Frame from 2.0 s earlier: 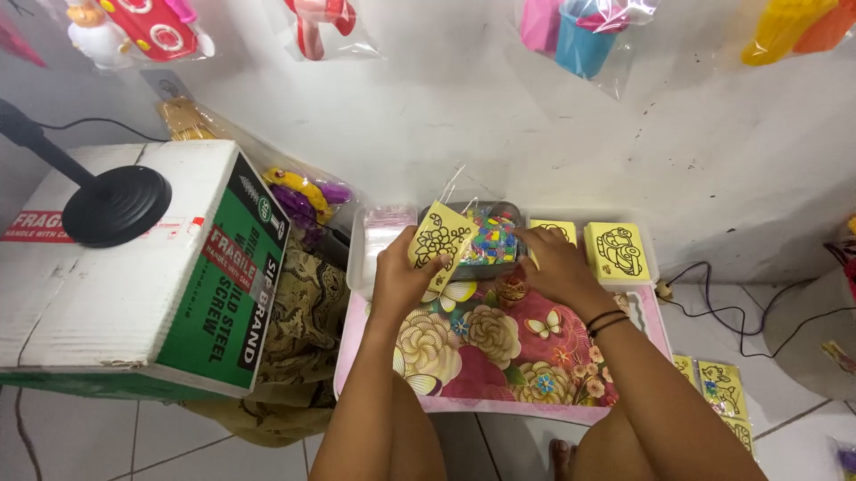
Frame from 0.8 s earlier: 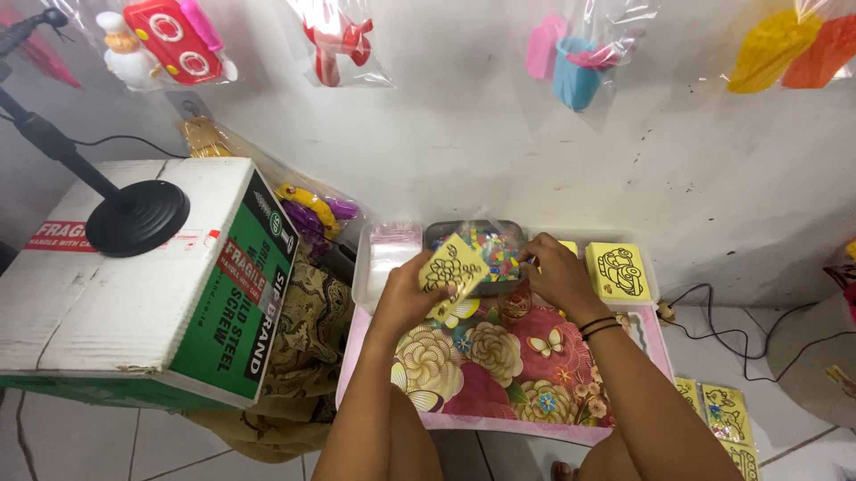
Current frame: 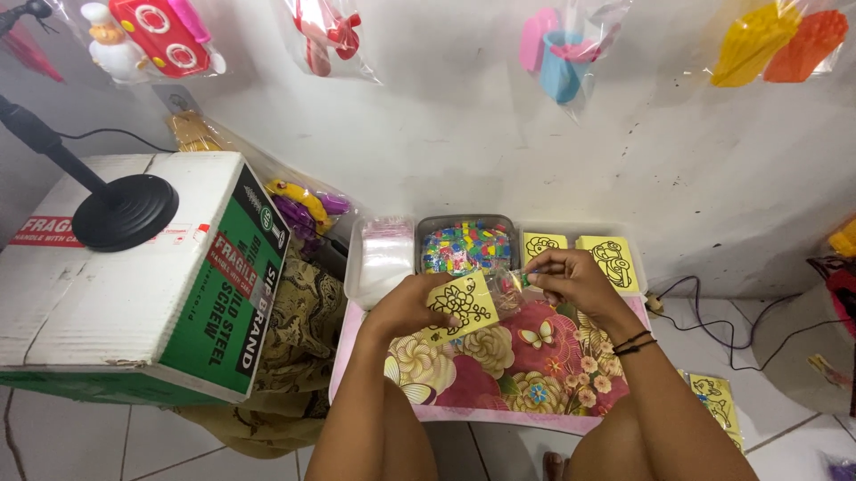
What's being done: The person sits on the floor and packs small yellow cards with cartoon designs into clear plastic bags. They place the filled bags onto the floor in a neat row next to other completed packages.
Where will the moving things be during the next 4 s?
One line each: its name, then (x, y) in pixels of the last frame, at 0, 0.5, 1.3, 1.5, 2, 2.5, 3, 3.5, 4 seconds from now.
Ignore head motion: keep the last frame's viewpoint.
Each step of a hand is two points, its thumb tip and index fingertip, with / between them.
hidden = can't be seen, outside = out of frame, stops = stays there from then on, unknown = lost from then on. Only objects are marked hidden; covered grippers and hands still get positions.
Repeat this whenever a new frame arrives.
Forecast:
yellow grape-design card in a clear bag with colored pieces: (463, 303) (466, 307) (478, 326) (477, 328) (483, 335) (488, 346) stops
left hand: (451, 324)/(458, 293) (454, 325)/(460, 291) (468, 351)/(475, 315) (468, 350)/(476, 313) (469, 341)/(479, 318) (465, 350)/(484, 326) (467, 348)/(488, 324) stops
right hand: (535, 280)/(529, 270) (526, 293)/(523, 281) (498, 328)/(487, 289) (498, 342)/(500, 322) (512, 325)/(509, 300) (507, 327)/(503, 319) (500, 331)/(504, 323) (505, 327)/(503, 316) (505, 329)/(501, 315)

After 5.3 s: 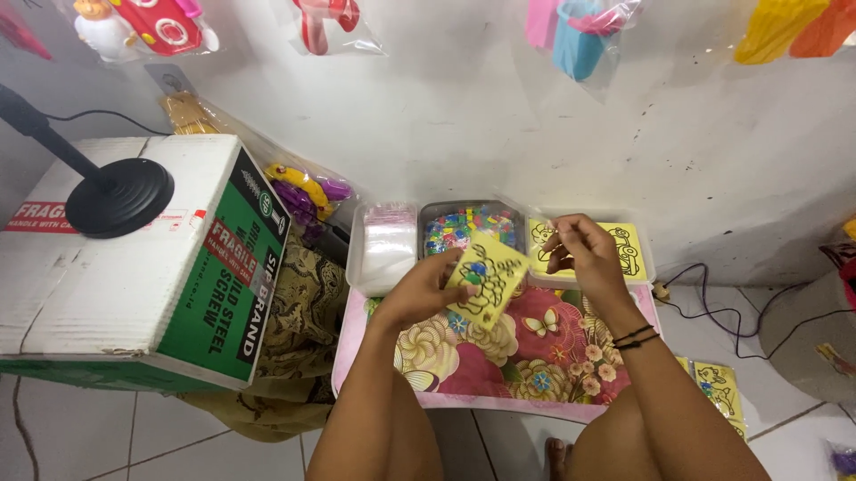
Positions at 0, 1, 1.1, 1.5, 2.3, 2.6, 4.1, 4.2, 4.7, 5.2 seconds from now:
yellow grape-design card in a clear bag with colored pieces: (487, 279) (470, 255) (471, 256) (476, 260) (484, 261) (485, 263) (491, 275) stops
left hand: (466, 293)/(471, 262) (476, 276)/(462, 239) (476, 278)/(462, 241) (478, 283)/(466, 246) (466, 263)/(467, 245) (470, 270)/(472, 249) (475, 284)/(479, 255) (478, 281)/(480, 255) (457, 249)/(449, 231) (456, 246)/(449, 234)
right hand: (565, 226)/(552, 226) (505, 279)/(502, 273) (503, 278)/(501, 266) (505, 278)/(505, 265) (511, 273)/(513, 259) (512, 274)/(513, 256) (515, 263)/(519, 257) (516, 260)/(521, 255) (518, 264)/(523, 260) (517, 266)/(534, 208)

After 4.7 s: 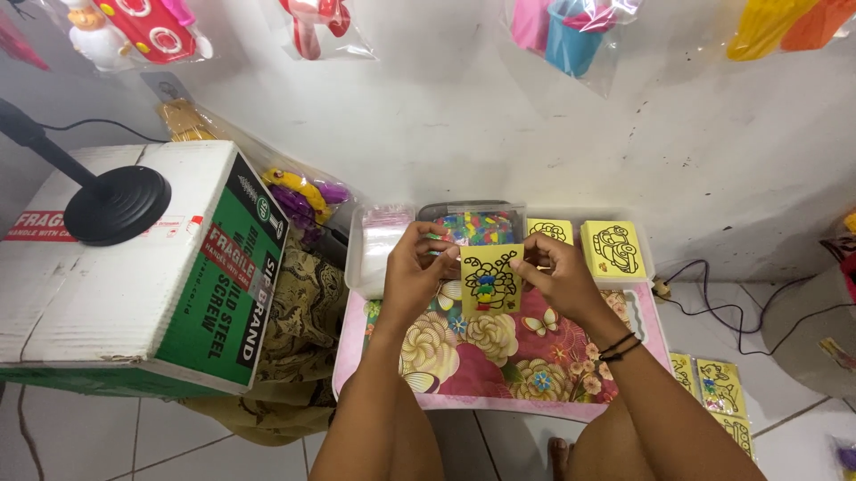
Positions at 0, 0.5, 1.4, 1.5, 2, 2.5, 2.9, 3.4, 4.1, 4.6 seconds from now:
left hand: (454, 250)/(446, 232) (452, 247)/(445, 236) (451, 248)/(445, 243) (452, 248)/(452, 243) (458, 254)/(458, 246) (454, 253)/(457, 247) (455, 254)/(458, 251) (453, 255)/(457, 254) (463, 269)/(462, 268) (464, 256)/(456, 235)
right hand: (515, 263)/(520, 260) (513, 265)/(529, 207) (515, 270)/(513, 222) (513, 268)/(507, 225) (515, 263)/(507, 238) (512, 263)/(510, 242) (518, 258)/(515, 251) (522, 262)/(517, 260) (527, 251)/(525, 251) (525, 250)/(525, 250)

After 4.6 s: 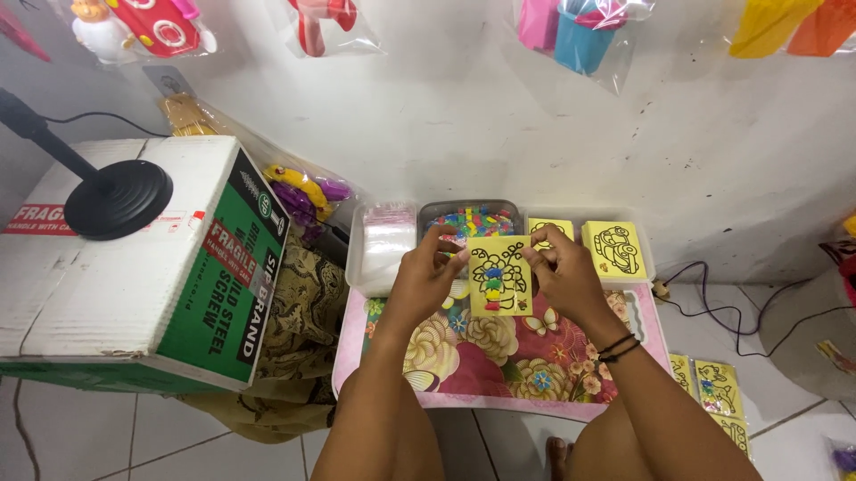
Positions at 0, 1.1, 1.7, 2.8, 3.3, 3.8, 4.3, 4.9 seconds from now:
yellow grape-design card in a clear bag with colored pieces: (500, 277) (487, 293) (492, 299) (498, 303) (496, 305) (489, 295) (521, 261) (520, 285)
left hand: (467, 255)/(459, 234) (464, 269)/(472, 266) (469, 260)/(467, 243) (454, 244)/(457, 245) (475, 279)/(484, 252) (464, 271)/(478, 266) (466, 281)/(478, 268) (488, 280)/(483, 281)
right hand: (528, 250)/(528, 251) (511, 261)/(507, 241) (512, 265)/(507, 280) (516, 263)/(510, 278) (514, 266)/(506, 279) (512, 284)/(499, 245) (544, 253)/(548, 221) (543, 270)/(536, 240)

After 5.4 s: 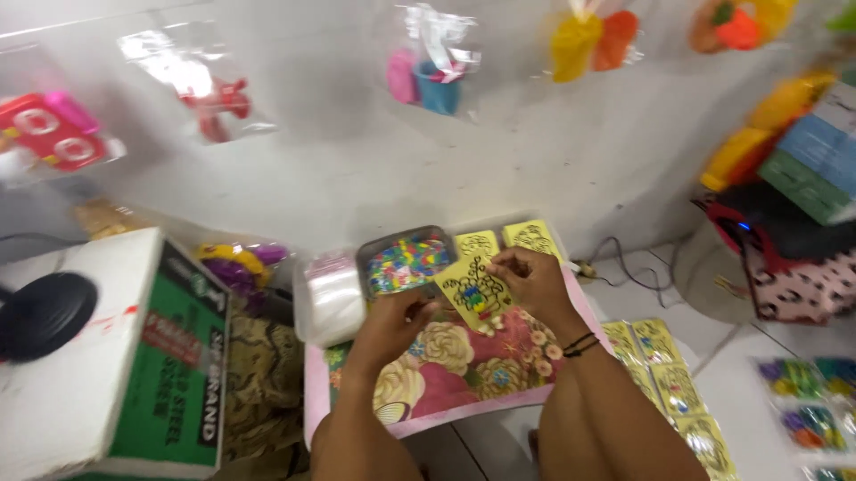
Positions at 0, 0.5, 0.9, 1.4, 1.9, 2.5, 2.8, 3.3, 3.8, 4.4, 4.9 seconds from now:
yellow grape-design card in a clear bag with colored pieces: (473, 290) (652, 322) outside outside outside outside outside outside outside outside outside
left hand: (431, 311)/(425, 315) (432, 317)/(426, 313) (409, 328)/(408, 318) (392, 325)/(391, 319) (371, 330)/(375, 320) (362, 335)/(368, 324) (370, 333)/(372, 325) (370, 334)/(373, 325) (375, 331)/(375, 325) stops
right hand: (491, 268)/(492, 264) (668, 322)/(662, 318) outside outside outside outside/(716, 480) outside outside outside outside/(646, 480) outside

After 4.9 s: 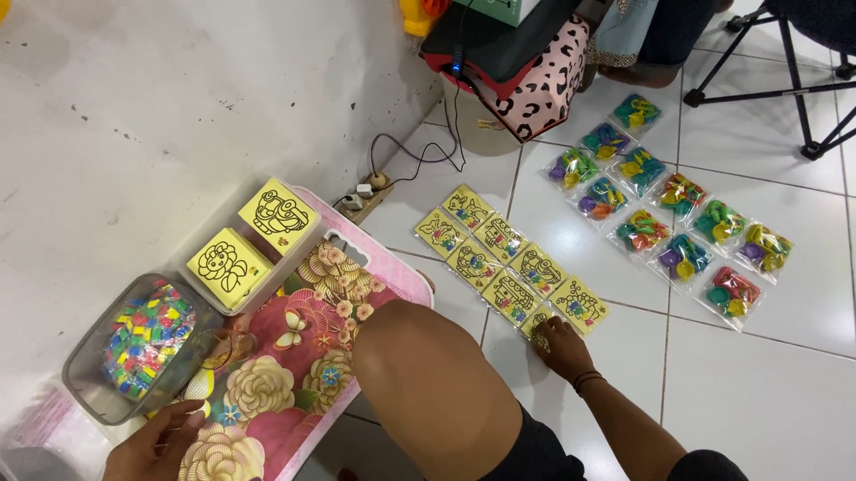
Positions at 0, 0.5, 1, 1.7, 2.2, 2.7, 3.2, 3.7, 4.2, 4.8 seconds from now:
left hand: (197, 427)/(197, 415) (199, 429)/(199, 415) (197, 431)/(198, 418) (195, 430)/(196, 420) (197, 427)/(199, 415) (206, 425)/(210, 410) (207, 423)/(211, 406) (154, 441)/(161, 425) (127, 440)/(119, 433) (131, 446)/(139, 438)
right hand: (539, 346)/(539, 325) (534, 347)/(537, 328) (528, 354)/(545, 306) (528, 356)/(541, 309) (537, 331)/(548, 300) (494, 250)/(497, 218) (320, 233)/(304, 204) (171, 398)/(176, 374) (283, 358)/(302, 333) (262, 405)/(277, 374)

